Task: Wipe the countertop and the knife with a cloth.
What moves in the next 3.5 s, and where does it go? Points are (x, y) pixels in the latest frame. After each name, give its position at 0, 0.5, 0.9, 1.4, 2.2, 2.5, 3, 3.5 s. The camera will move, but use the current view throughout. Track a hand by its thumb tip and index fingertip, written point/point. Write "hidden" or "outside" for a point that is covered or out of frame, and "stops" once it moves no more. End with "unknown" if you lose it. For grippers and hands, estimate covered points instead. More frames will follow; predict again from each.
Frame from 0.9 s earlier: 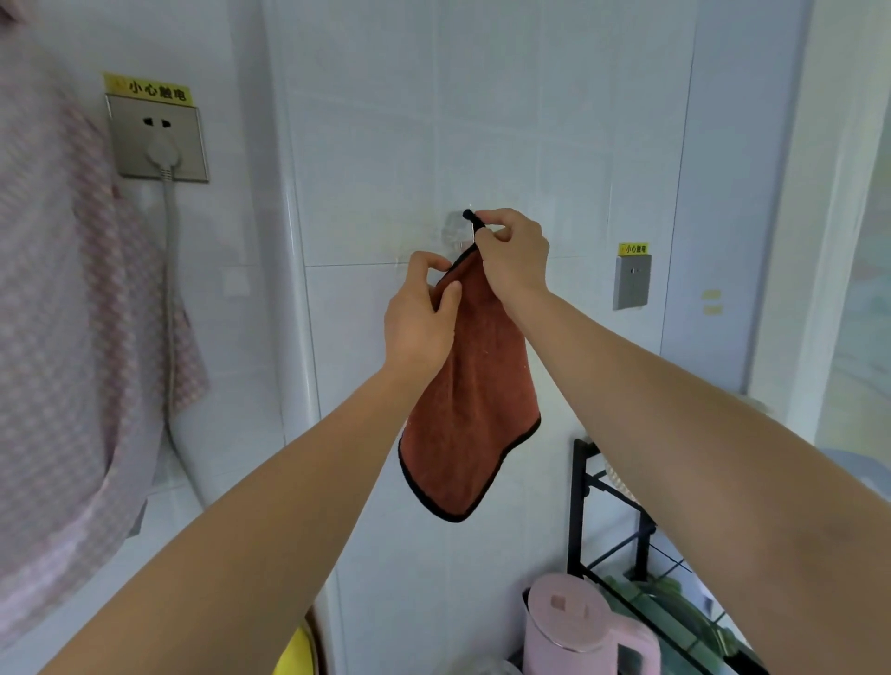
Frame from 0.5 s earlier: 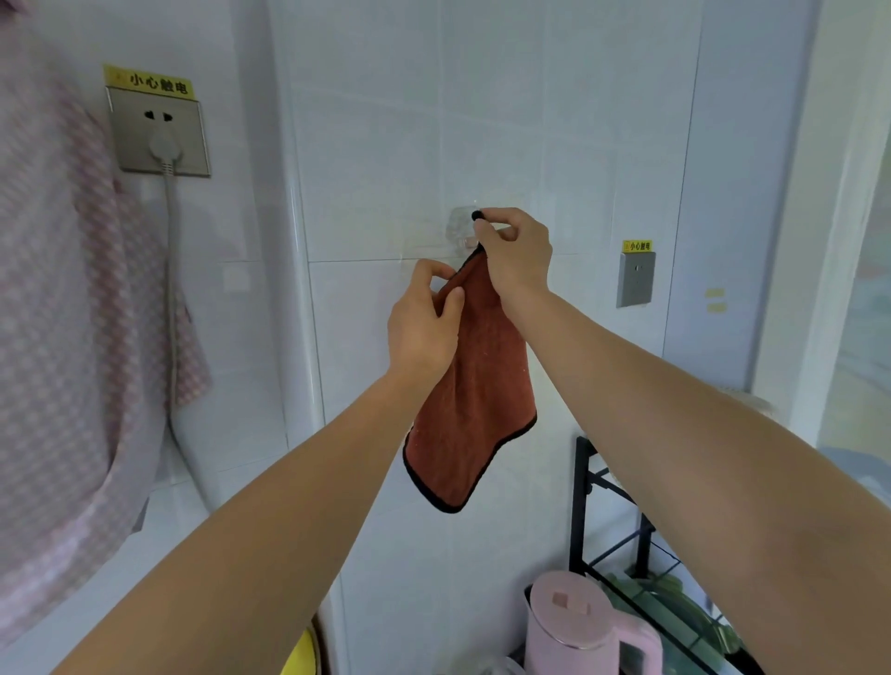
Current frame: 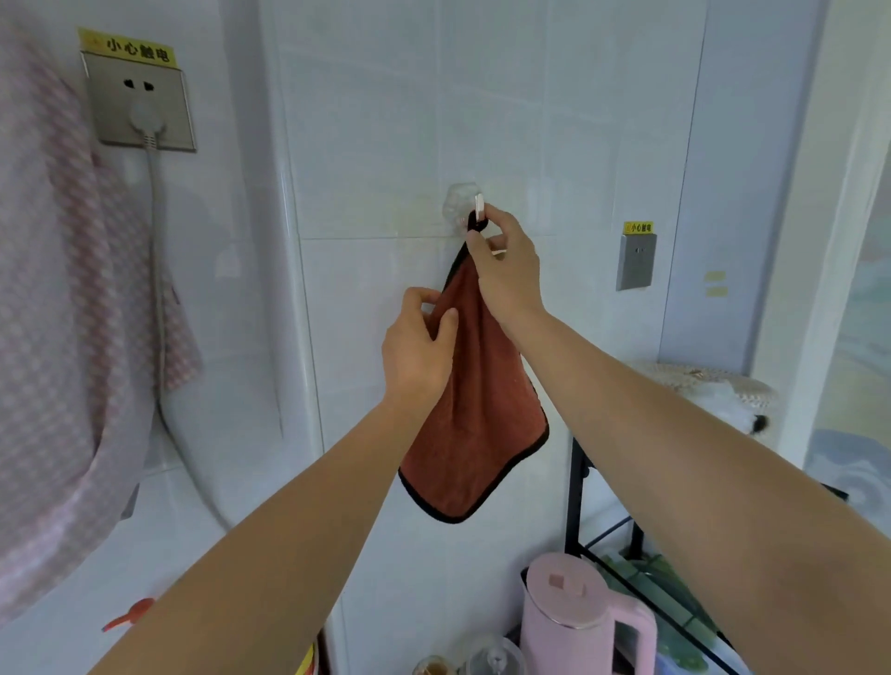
reddish-brown cloth with black trim: (475, 401) (488, 372) hidden hidden hidden hidden hidden hidden
left hand: (450, 307)/(444, 297) (538, 598)/(548, 580) outside outside unknown
right hand: (472, 232)/(476, 213) (609, 549)/(595, 529) outside outside unknown

